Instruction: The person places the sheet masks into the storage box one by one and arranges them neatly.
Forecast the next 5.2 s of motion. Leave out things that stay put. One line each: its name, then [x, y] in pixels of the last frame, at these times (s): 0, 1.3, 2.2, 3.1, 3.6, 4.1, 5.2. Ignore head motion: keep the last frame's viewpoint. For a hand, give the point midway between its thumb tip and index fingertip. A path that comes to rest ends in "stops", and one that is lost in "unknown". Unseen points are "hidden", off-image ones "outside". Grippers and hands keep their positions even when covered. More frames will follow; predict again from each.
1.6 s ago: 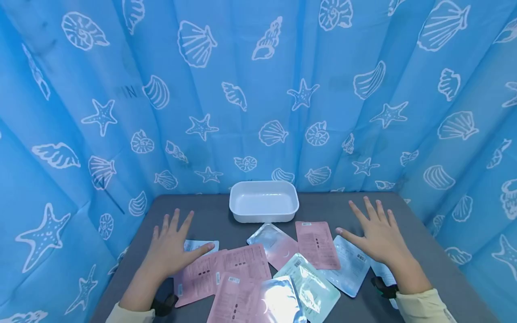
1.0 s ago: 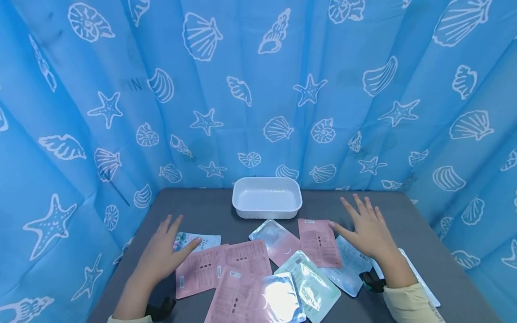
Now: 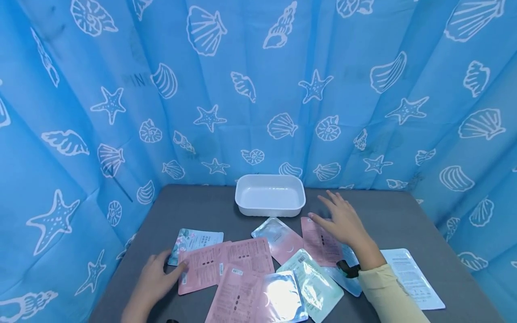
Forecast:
pink sheet mask packet: [204, 266] [205, 266] [205, 266] [206, 262] [208, 260] [201, 249] [207, 223]
left hand: [184, 258] [192, 267] [196, 267] [202, 258] [202, 257] [195, 245] [200, 220]
right hand: [320, 206] [306, 198] unknown

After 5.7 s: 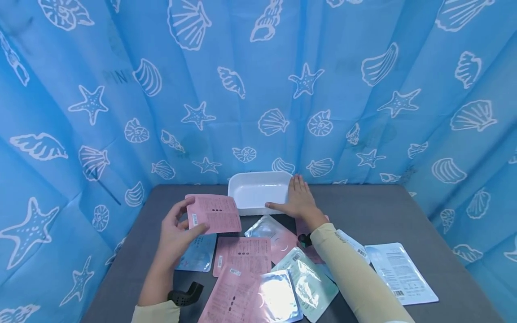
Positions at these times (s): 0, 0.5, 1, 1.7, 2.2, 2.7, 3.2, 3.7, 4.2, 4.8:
pink sheet mask packet: [213, 214] [221, 203] [225, 197] [234, 191] [243, 194] [249, 193] [249, 193] [256, 195] stops
left hand: [206, 211] [214, 200] [217, 192] [222, 182] [229, 182] [227, 186] [234, 195] [241, 196] [223, 198] [181, 223]

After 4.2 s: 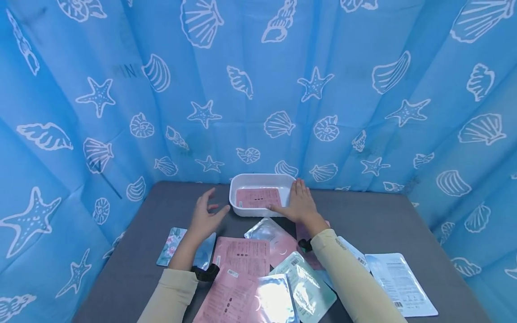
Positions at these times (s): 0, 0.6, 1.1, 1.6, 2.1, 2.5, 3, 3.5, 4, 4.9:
left hand: [225, 198] [182, 221] [175, 234] [183, 235] [185, 237] [188, 242] [187, 245] [185, 248] [186, 248] [189, 245]

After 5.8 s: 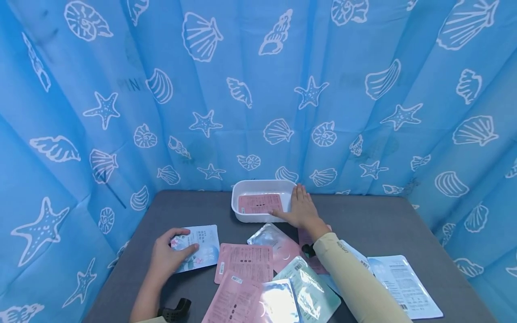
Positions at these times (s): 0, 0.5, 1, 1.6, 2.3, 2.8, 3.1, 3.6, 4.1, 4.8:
light blue floral sheet mask packet: [195, 248] [196, 239] [206, 233] [219, 221] [232, 203] [237, 199] [239, 197] [241, 196] [244, 200] [245, 201]
left hand: [198, 238] [197, 231] [207, 224] [220, 214] [234, 195] [240, 190] [241, 188] [241, 184] [237, 189] [239, 204]

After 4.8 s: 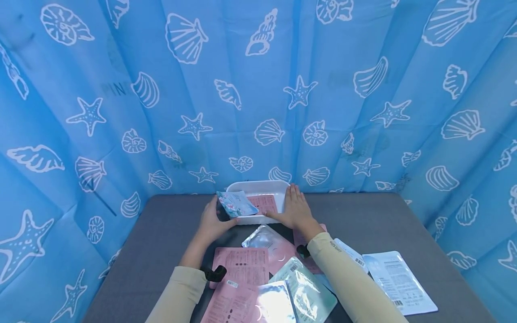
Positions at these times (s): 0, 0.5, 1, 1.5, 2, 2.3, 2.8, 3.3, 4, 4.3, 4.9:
light blue floral sheet mask packet: [238, 204] [240, 205] [238, 201] [245, 203] [251, 204] stops
left hand: [232, 207] [233, 207] [227, 204] [238, 207] [242, 210] [239, 210] [230, 221] [224, 240] [227, 271] [231, 280] [230, 291]

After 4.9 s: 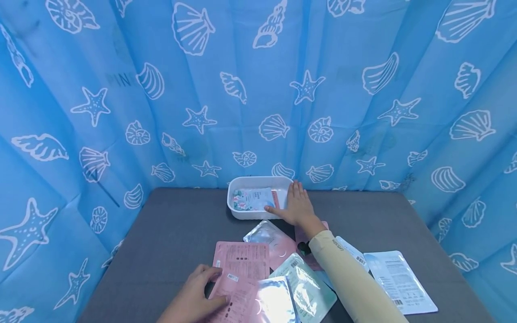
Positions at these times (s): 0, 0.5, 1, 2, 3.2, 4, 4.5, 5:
pink sheet mask packet: [229, 303] [233, 303] [234, 304] [232, 303] [229, 285] [217, 254] [219, 234] [220, 218]
left hand: [232, 286] [236, 294] [234, 301] [232, 306] [226, 277] [214, 250] [215, 236] [215, 222]

